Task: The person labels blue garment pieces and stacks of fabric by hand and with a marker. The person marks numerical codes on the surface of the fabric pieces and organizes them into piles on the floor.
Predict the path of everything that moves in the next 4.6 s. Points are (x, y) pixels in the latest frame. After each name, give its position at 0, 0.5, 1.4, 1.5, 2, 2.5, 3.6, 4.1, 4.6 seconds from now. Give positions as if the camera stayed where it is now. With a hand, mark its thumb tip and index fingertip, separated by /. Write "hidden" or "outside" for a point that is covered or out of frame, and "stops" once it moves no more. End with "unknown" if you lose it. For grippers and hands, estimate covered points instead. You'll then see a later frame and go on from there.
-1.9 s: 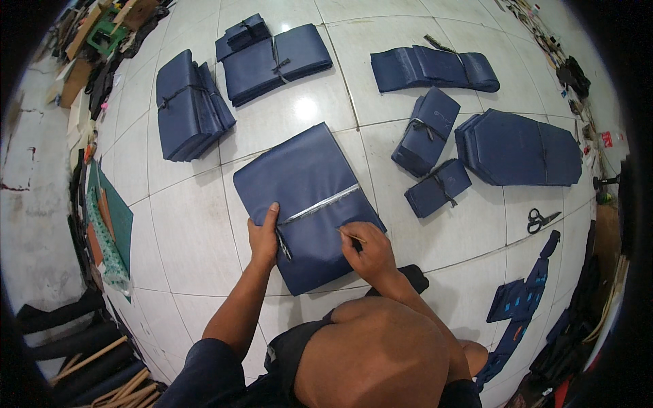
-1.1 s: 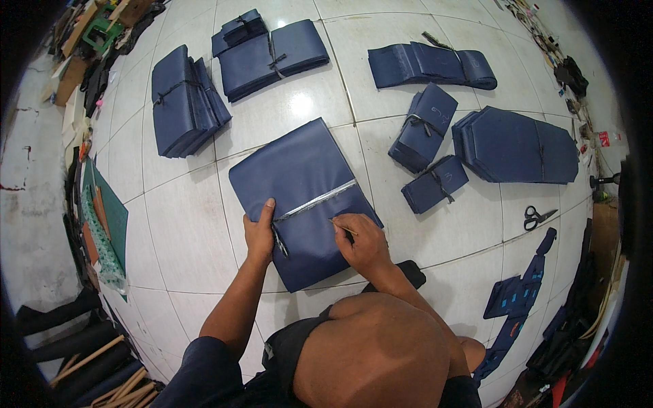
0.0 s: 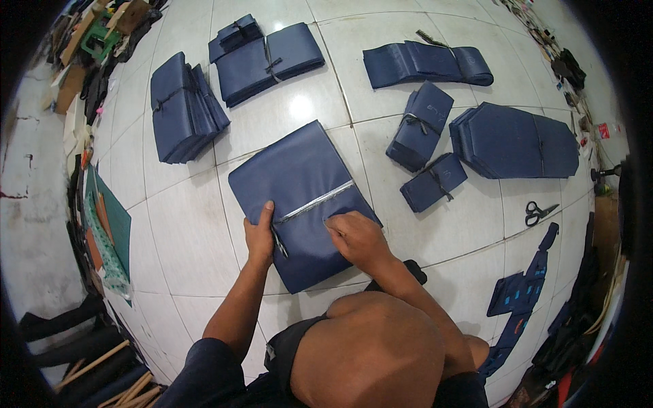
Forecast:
large square navy fabric bundle: (303, 205) (303, 206) (306, 205) (307, 205) (303, 203) (298, 196) (488, 126) (512, 126) (512, 131)
thin yellowish marking pencil: (332, 225) (355, 248) (348, 259) (349, 259) hidden hidden hidden hidden hidden
left hand: (268, 203)/(261, 206) (270, 204)/(261, 208) (271, 202)/(260, 207) (272, 201)/(261, 206) (265, 201)/(263, 202) (249, 205)/(258, 201) (434, 93)/(426, 92) (505, 95)/(497, 107) (504, 104)/(490, 111)
right hand: (335, 231)/(337, 225) (352, 251)/(353, 245) (342, 261)/(342, 256) (343, 261)/(344, 255) (406, 238)/(397, 231) (344, 233)/(364, 224) (531, 208)/(534, 189) (546, 168)/(540, 178) (550, 177)/(541, 179)

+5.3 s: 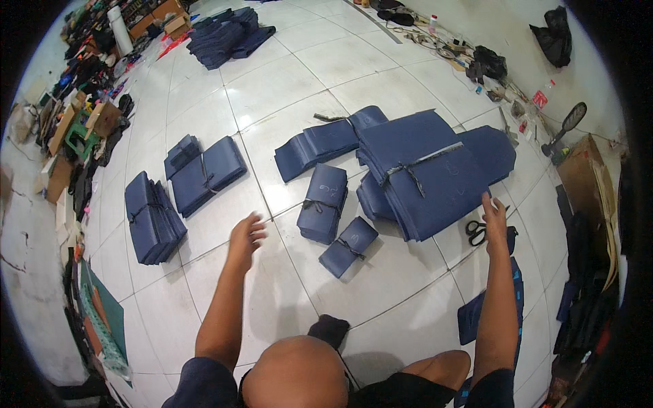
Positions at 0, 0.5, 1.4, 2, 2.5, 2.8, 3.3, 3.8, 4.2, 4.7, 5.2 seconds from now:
medium rectangular navy fabric bundle: (207, 175) (207, 175) (209, 175) (206, 178) (219, 236) (225, 275) (331, 279) (427, 306) (426, 298) stops
left hand: (254, 214)/(262, 218) (215, 213)/(220, 221) (194, 184)/(203, 182) (199, 193)/(201, 198) (200, 248)/(193, 248) (204, 284)/(186, 259) (254, 312)/(253, 243) (418, 285)/(422, 265) (396, 275)/(390, 267) (390, 301)/(381, 284) (397, 304)/(385, 287)
right hand: (483, 197)/(493, 202) (435, 318)/(436, 317) (433, 319)/(432, 321) (435, 318)/(433, 320) (409, 320)/(412, 316) (316, 317)/(324, 293) (304, 328)/(327, 293) (414, 336)/(423, 331) (411, 325)/(416, 320) (406, 326)/(420, 320) (408, 328)/(424, 321)

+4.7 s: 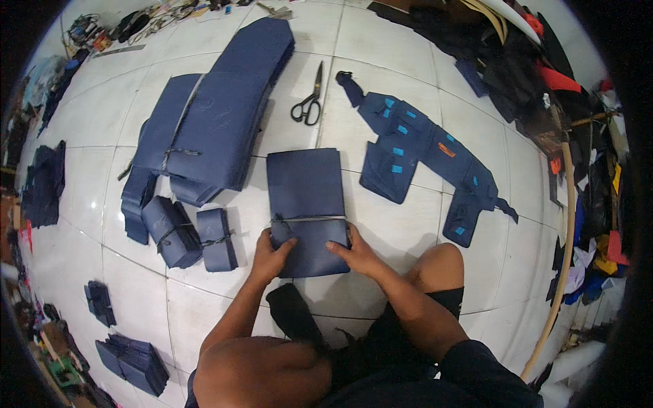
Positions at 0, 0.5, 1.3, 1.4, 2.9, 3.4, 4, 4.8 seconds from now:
medium rectangular navy fabric bundle: (308, 213) (312, 211) (307, 220) (308, 220) (315, 209) (336, 207) (343, 212) (330, 214)
long thick navy fabric bundle: (130, 366) (130, 366) (130, 366) (130, 366) (130, 366) (134, 366) (135, 365) (171, 343)
left hand: (292, 240)/(279, 233) (298, 238)/(283, 232) (289, 245)/(287, 236) (289, 245)/(288, 237) (132, 372)/(132, 374) (131, 377)/(124, 371) (125, 371)/(128, 372) (190, 364)/(186, 367)
right hand: (327, 244)/(341, 224) (332, 243)/(345, 220) (327, 250)/(341, 224) (328, 250)/(341, 224) (344, 235)/(355, 216) (362, 234)/(376, 215) (365, 237)/(374, 224) (355, 242)/(365, 223)

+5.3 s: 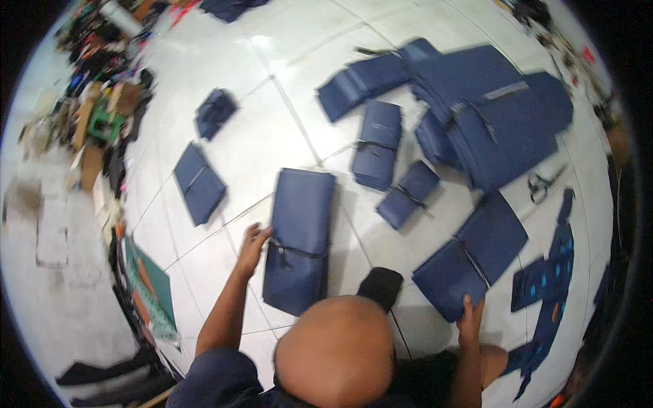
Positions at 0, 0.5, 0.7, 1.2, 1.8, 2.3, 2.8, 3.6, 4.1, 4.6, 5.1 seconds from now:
medium rectangular navy fabric bundle: (471, 256) (472, 251) (476, 253) (477, 261) (462, 253) (455, 252) (456, 251) (465, 261) stops
thin rectangular navy fabric bundle: (200, 184) (200, 184) (194, 185) (196, 181) (218, 200) outside hidden outside (236, 205) (427, 368) hidden
left hand: (267, 230)/(259, 225) (208, 218)/(218, 225) (195, 205)/(208, 207) (199, 196)/(205, 193) (210, 225)/(214, 221) (391, 391)/(400, 354) outside/(416, 379) (391, 396)/(394, 372) (227, 230)/(237, 224) (347, 348)/(349, 331) (403, 407)/(395, 393)
right hand: (468, 297)/(476, 288) (471, 295)/(490, 285) (474, 294)/(491, 286) (471, 296)/(484, 287) (446, 289)/(466, 283) (442, 289)/(466, 285) (440, 293)/(465, 284) (486, 279)/(479, 269) (454, 276)/(460, 266) (456, 275)/(464, 263) (464, 274)/(472, 264)

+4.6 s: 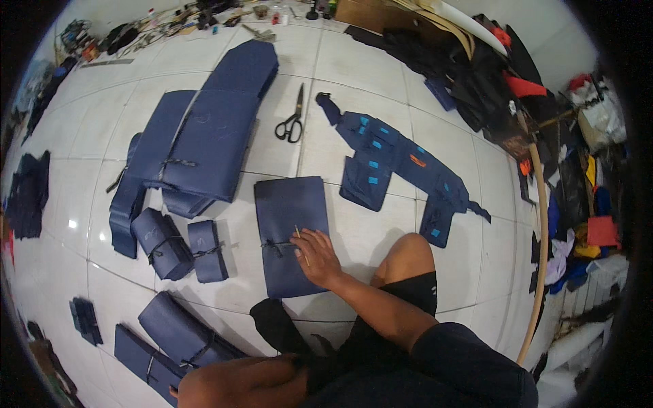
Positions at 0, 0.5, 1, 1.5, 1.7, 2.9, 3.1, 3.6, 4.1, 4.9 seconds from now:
thin yellowish marking pencil: (298, 233) (301, 232) (299, 234) (307, 224) (302, 212) (298, 207) (298, 207) (294, 210) hidden hidden
left hand: (257, 381)/(254, 370) (312, 386)/(304, 381) (317, 395)/(310, 381) (305, 390)/(300, 378) (303, 386)/(299, 376) (306, 387)/(297, 373) (305, 389)/(296, 374) (305, 390)/(298, 373) (298, 378)/(290, 356) (173, 384)/(174, 374)
right hand: (299, 252)/(295, 239) (302, 245)/(298, 233) (301, 244)/(298, 232) (301, 223)/(300, 219) (297, 211)/(298, 205) (297, 208)/(300, 205) (297, 207)/(300, 204) (294, 211)/(296, 207) (322, 234)/(323, 224) (343, 218)/(341, 211)

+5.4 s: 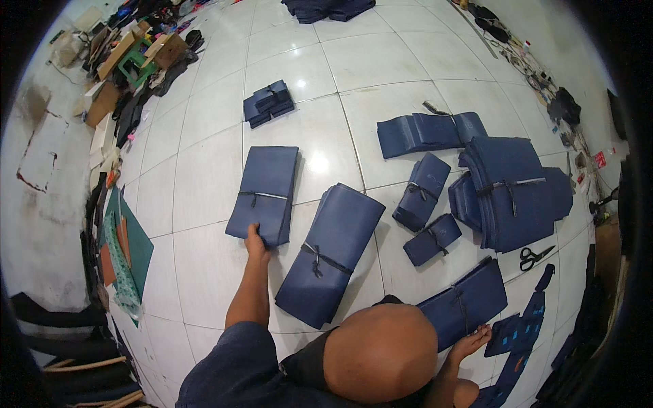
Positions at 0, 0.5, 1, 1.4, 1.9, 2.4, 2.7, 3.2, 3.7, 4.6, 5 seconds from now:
medium rectangular navy fabric bundle: (462, 303) (462, 303) (462, 303) (462, 303) (462, 303) (462, 303) (462, 303) (457, 300) (436, 324) (442, 342) (442, 342)
thin rectangular navy fabric bundle: (264, 195) (258, 193) (235, 188) (226, 181) (242, 278) (487, 369) (434, 369) (432, 367) (428, 381) (434, 407) (445, 391)
thin yellowish marking pencil: hidden (472, 309) (461, 308) (453, 307) (458, 291) hidden hidden hidden hidden hidden hidden
left hand: (257, 223)/(262, 222) (249, 222)/(257, 219) (203, 198)/(207, 200) (171, 188)/(174, 191) (110, 375)/(126, 315) (470, 407)/(458, 376) (418, 385)/(412, 369) (457, 293)/(460, 267) (433, 331)/(426, 304) (426, 386)/(426, 363) (441, 382)/(441, 356)
right hand: (486, 331)/(489, 324) (463, 314)/(466, 305) (440, 323)/(443, 319) (440, 313)/(444, 311) (447, 303)/(451, 295) (475, 342)/(474, 340) (433, 387)/(426, 376) (436, 382)/(433, 380) (440, 395)/(440, 390) outside/(453, 407) outside/(464, 393)

